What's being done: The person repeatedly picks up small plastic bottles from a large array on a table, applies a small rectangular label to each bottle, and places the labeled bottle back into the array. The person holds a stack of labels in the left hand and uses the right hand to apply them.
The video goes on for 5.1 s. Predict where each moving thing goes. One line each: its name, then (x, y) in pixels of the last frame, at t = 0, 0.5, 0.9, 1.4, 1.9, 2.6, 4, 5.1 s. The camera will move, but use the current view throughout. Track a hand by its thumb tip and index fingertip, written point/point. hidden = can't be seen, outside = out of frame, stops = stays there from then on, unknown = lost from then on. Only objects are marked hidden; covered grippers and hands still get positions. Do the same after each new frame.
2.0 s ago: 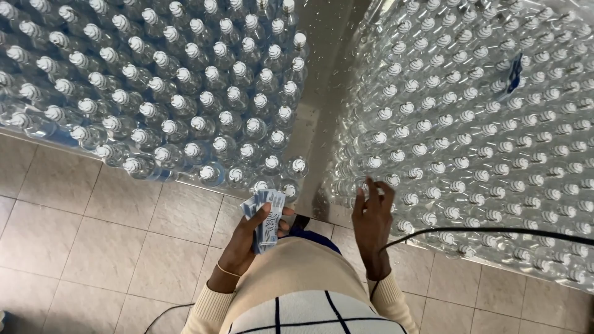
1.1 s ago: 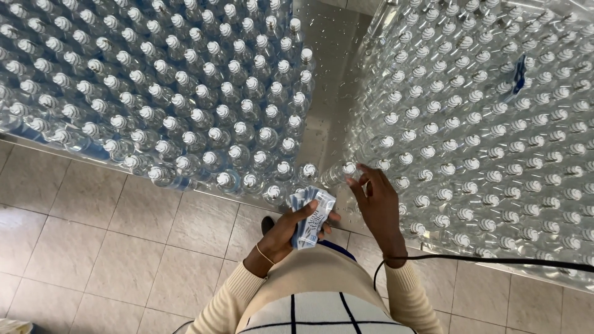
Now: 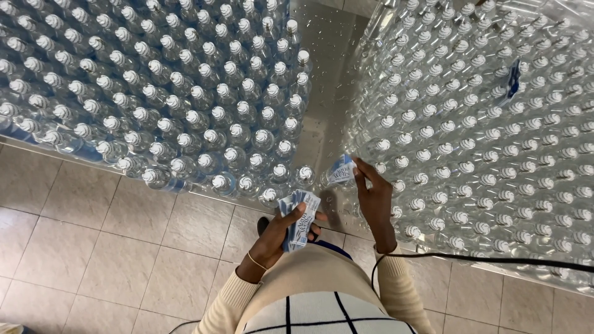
stack of blue and white labels: (299, 219) (293, 218) (286, 221) (281, 221) (280, 223) (308, 221) (304, 220) (294, 219)
clear bottle with white cap: (343, 171) (343, 171) (342, 172) (342, 168) (315, 150) stops
clear bottle with white cap: hidden hidden hidden hidden hidden (374, 170) (337, 178) (339, 177)
blue and white sleeve label: hidden hidden hidden hidden hidden hidden (336, 195) (336, 180)
left hand: (304, 204)/(323, 213) (299, 199)/(319, 212) (292, 203)/(312, 213) (283, 202)/(305, 212) (282, 203)/(305, 213) (312, 205)/(332, 220) (310, 202)/(328, 215) (299, 198)/(320, 210)
right hand: (356, 170)/(353, 158) (336, 183)/(360, 167) (327, 186)/(353, 161) (327, 183)/(345, 163) (312, 174)/(315, 148) (364, 171)/(373, 167) (347, 193)/(346, 182) (325, 190)/(355, 163)

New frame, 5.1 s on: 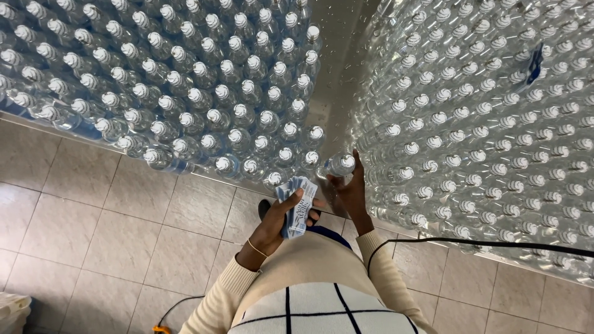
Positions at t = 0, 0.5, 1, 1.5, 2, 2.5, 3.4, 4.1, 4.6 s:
stack of blue and white labels: (297, 206) (290, 207) (283, 210) (275, 211) (275, 207) (277, 204) (313, 206) (309, 206) (302, 203)
clear bottle with white cap: (343, 163) (343, 162) (346, 135) (342, 123) (332, 115) (324, 112) stops
clear bottle with white cap: hidden hidden hidden hidden hidden (358, 130) (345, 165) (346, 158) (346, 158)
blue and white sleeve label: (341, 166) (335, 166) (338, 142) (337, 129) hidden hidden hidden hidden hidden
blue and white sleeve label: hidden hidden hidden hidden hidden hidden hidden (334, 188) (348, 156)
left hand: (303, 185)/(324, 197) (295, 188)/(317, 199) (284, 189)/(307, 199) (275, 193)/(295, 198) (276, 189)/(296, 194) (279, 188)/(299, 194) (318, 189)/(337, 204) (312, 191)/(330, 205) (306, 184)/(328, 196)
right hand: (328, 176)/(361, 149) (319, 178)/(335, 160) (324, 153)/(344, 134) (329, 138)/(342, 124) (338, 133)/(335, 123) (356, 139)/(357, 124) (338, 177)/(342, 163) (347, 183)/(348, 172) (361, 157)/(360, 145)

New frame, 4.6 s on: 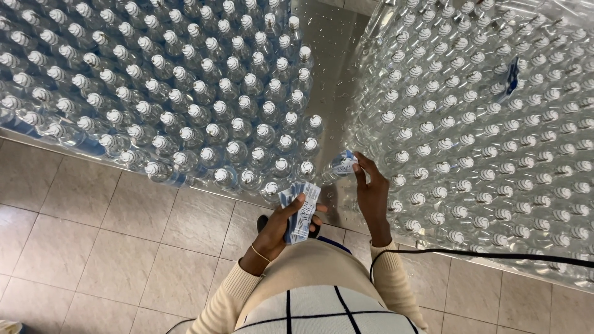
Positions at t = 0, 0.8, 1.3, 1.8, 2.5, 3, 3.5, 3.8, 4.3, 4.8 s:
stack of blue and white labels: (301, 211) (292, 210) (289, 210) (275, 219) (283, 213) (305, 211) (313, 217) (309, 216) (302, 209) (298, 210)
clear bottle with white cap: (342, 165) (345, 163) (347, 162) (347, 108) (326, 98) stops
clear bottle with white cap: hidden hidden hidden hidden (394, 117) (358, 151) (340, 162) stops
blue and white sleeve label: (343, 164) (340, 169) (338, 169) (339, 120) hidden hidden hidden hidden hidden hidden
blue and white sleeve label: hidden hidden hidden hidden hidden hidden (321, 214) (320, 211) (346, 161) (343, 162)
left hand: (303, 192)/(325, 203) (295, 192)/(316, 203) (292, 191)/(313, 202) (275, 200)/(296, 208) (283, 199)/(300, 197) (308, 194)/(329, 209) (318, 200)/(336, 216) (314, 199)/(333, 212) (305, 193)/(326, 203) (300, 190)/(325, 200)
right hand: (356, 165)/(355, 153) (327, 179)/(358, 152) (328, 179)/(345, 163) (327, 132)/(346, 111) (390, 114)/(404, 104) (353, 151)/(358, 148) (327, 203)/(328, 187) (332, 200)/(335, 183) (361, 157)/(362, 144) (339, 178)/(356, 158)

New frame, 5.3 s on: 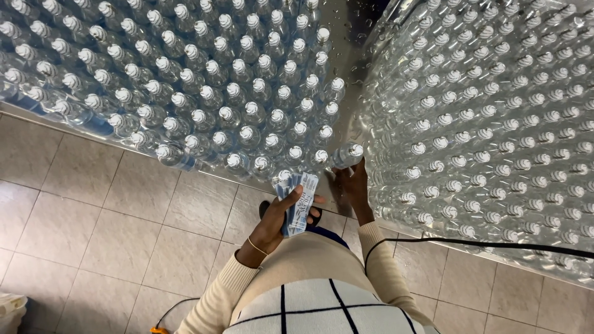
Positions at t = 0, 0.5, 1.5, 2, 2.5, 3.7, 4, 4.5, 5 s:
stack of blue and white labels: (297, 202) (293, 204) (263, 208) (308, 203) (325, 207) (310, 204) (308, 204) (300, 203) (296, 203)
clear bottle with white cap: (351, 153) (353, 143) (349, 59) stops
clear bottle with white cap: hidden hidden (412, 65) (388, 119) (358, 153) stops
left hand: (301, 183)/(324, 194) (294, 185)/(315, 194) (261, 195)/(278, 191) (310, 187)/(329, 194) (332, 188)/(350, 206) (314, 181)/(338, 194) (312, 182)/(334, 195) (304, 185)/(324, 194) (300, 183)/(320, 194)
right hand: (333, 169)/(356, 149) (332, 159)/(352, 143) (402, 82)/(417, 69) (380, 119)/(387, 114) (346, 182)/(348, 166) (372, 155)/(370, 140) (354, 169)/(371, 145) (339, 165)/(367, 144) (336, 164)/(352, 150)

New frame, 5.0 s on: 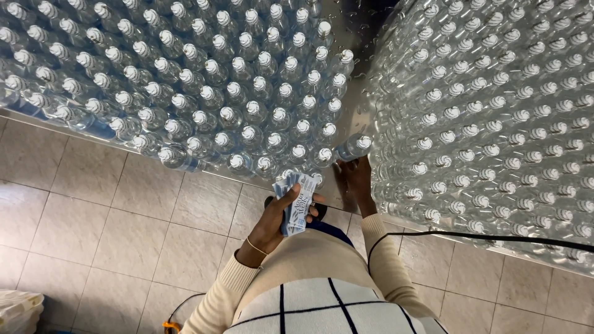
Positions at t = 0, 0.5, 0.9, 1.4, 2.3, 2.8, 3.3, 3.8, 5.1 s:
stack of blue and white labels: (296, 202) (268, 213) (251, 214) (284, 200) (326, 205) (319, 205) (307, 199) (308, 200) (291, 201)
clear bottle with white cap: (358, 146) (368, 68) (340, 35) (344, 26) stops
clear bottle with white cap: hidden hidden hidden (408, 63) (352, 154) (352, 154) (352, 154) (352, 154) (347, 157)
blue and white sleeve label: (349, 151) (358, 84) hidden hidden hidden hidden hidden hidden hidden
blue and white sleeve label: hidden hidden hidden hidden (341, 203) (334, 202) (349, 151) (356, 152) (338, 162)
left hand: (299, 182)/(321, 192) (265, 198)/(281, 191) (244, 199)/(264, 193) (283, 184)/(300, 182) (334, 189)/(350, 200) (324, 186)/(343, 200) (310, 177)/(334, 190) (313, 178)/(336, 190) (294, 181)/(316, 191)
right hand: (337, 160)/(354, 145) (345, 94)/(372, 77) (353, 67)/(357, 47) (403, 62)/(409, 59) (342, 192)/(344, 167) (348, 189)/(347, 169) (363, 150)/(360, 136) (371, 163)/(366, 145) (332, 173)/(351, 151)

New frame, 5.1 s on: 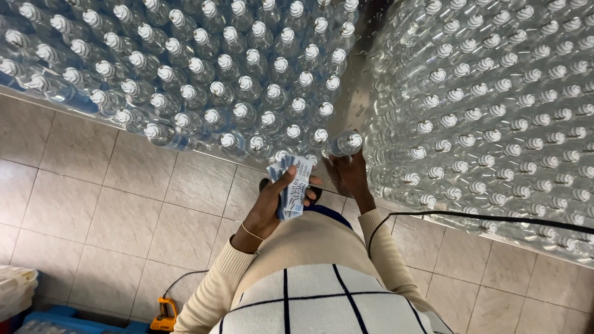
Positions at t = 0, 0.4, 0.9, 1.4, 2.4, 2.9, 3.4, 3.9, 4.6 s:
stack of blue and white labels: (291, 186) (287, 182) (259, 176) (249, 169) (313, 202) (337, 222) (336, 225) (318, 208) (311, 202)
clear bottle with white cap: (349, 142) (350, 138) (363, 60) (364, 14) (388, 35) stops
clear bottle with white cap: hidden hidden hidden hidden (371, 167) (368, 183) stops
blue and white sleeve label: (340, 147) (340, 143) (352, 72) (354, 36) (375, 56) stops
blue and white sleeve label: hidden hidden hidden hidden hidden (345, 222) (344, 221) (360, 170) (359, 162)
left hand: (295, 166)/(317, 176) (290, 163)/(312, 173) (257, 158)/(273, 154) (245, 151)/(263, 150) (322, 184)/(338, 197) (348, 208)/(363, 213) (340, 209)/(356, 214) (321, 190)/(339, 196) (314, 186)/(331, 190)
right hand: (333, 158)/(353, 136) (330, 154)/(349, 136) (340, 84)/(369, 70) (344, 54)/(375, 27) (359, 166)/(371, 164) (351, 210)/(351, 191) (356, 206)/(357, 191) (380, 159)/(377, 142) (356, 178)/(370, 142)

